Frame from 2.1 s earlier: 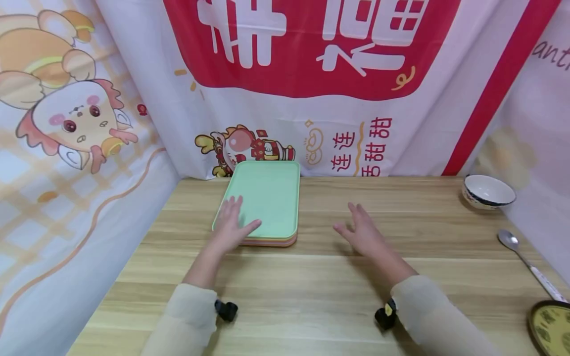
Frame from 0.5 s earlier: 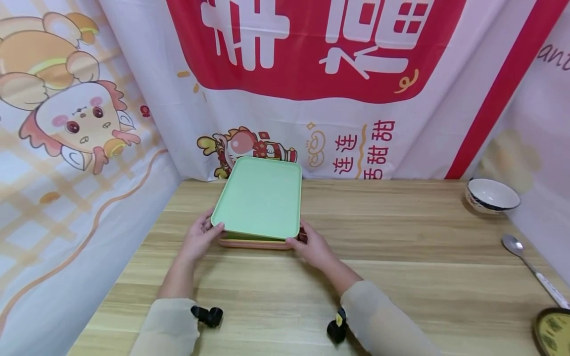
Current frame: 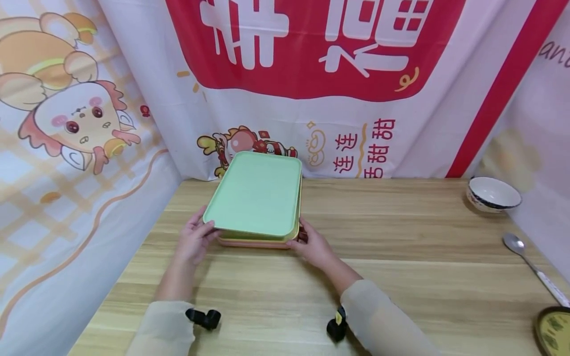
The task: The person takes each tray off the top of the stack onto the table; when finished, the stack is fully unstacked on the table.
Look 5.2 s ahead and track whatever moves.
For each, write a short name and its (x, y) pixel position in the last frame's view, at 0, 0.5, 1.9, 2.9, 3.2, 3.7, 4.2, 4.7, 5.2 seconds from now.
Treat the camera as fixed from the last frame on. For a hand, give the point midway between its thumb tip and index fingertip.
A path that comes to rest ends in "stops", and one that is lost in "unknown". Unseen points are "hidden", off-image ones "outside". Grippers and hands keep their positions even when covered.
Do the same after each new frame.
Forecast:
green tray: (257, 192) (205, 184) (180, 215) stops
left hand: (206, 214) (154, 213) (123, 245) (123, 248) (120, 243) (178, 227) (216, 228) stops

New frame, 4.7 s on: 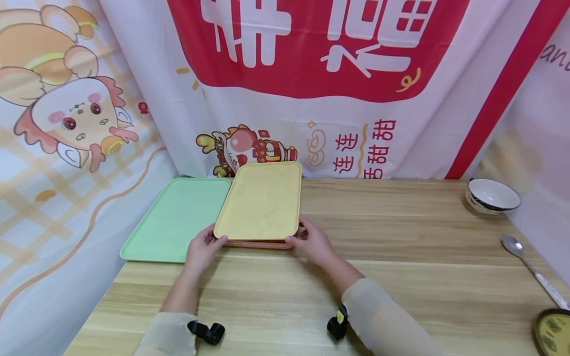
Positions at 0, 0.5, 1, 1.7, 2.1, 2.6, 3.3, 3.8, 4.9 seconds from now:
yellow tray: (261, 200) (261, 198) (262, 198) (277, 187) (303, 186) (338, 196) (344, 211) (341, 210) (339, 214)
right hand: (286, 225) (287, 218) (288, 218) (310, 212) (339, 214) (375, 224) (381, 234) (377, 235) (369, 236)

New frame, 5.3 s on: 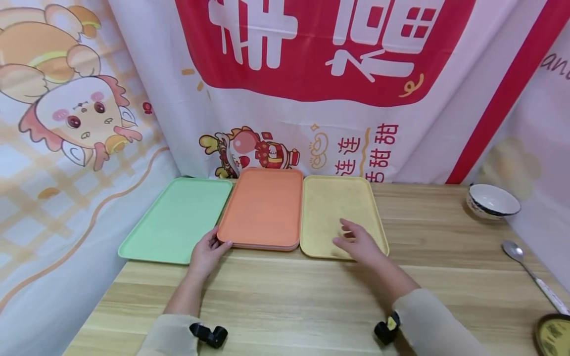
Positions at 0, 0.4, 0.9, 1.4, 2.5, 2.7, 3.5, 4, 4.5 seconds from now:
orange tray: (263, 206) (263, 206) (264, 205) (263, 203) (265, 200) (269, 197) (312, 187) (355, 191) (399, 201)
right hand: (333, 229) (301, 231) (292, 235) (291, 230) (292, 221) (297, 219) (349, 214) (395, 218) (449, 233)

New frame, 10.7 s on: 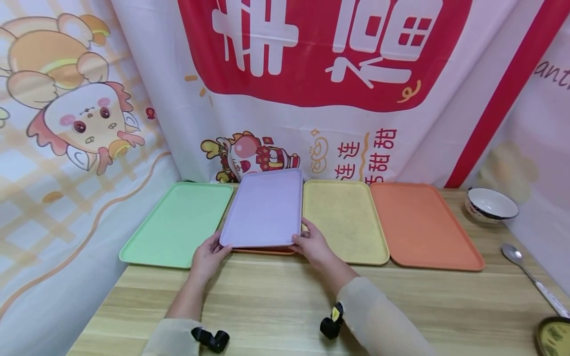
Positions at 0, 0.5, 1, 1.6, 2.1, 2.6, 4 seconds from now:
purple tray: (265, 207) (278, 197) (317, 191) (358, 196) (362, 217) (351, 254) (348, 312)
right hand: (293, 227) (311, 220) (355, 215) (400, 209) (416, 219) (402, 230) (375, 261)

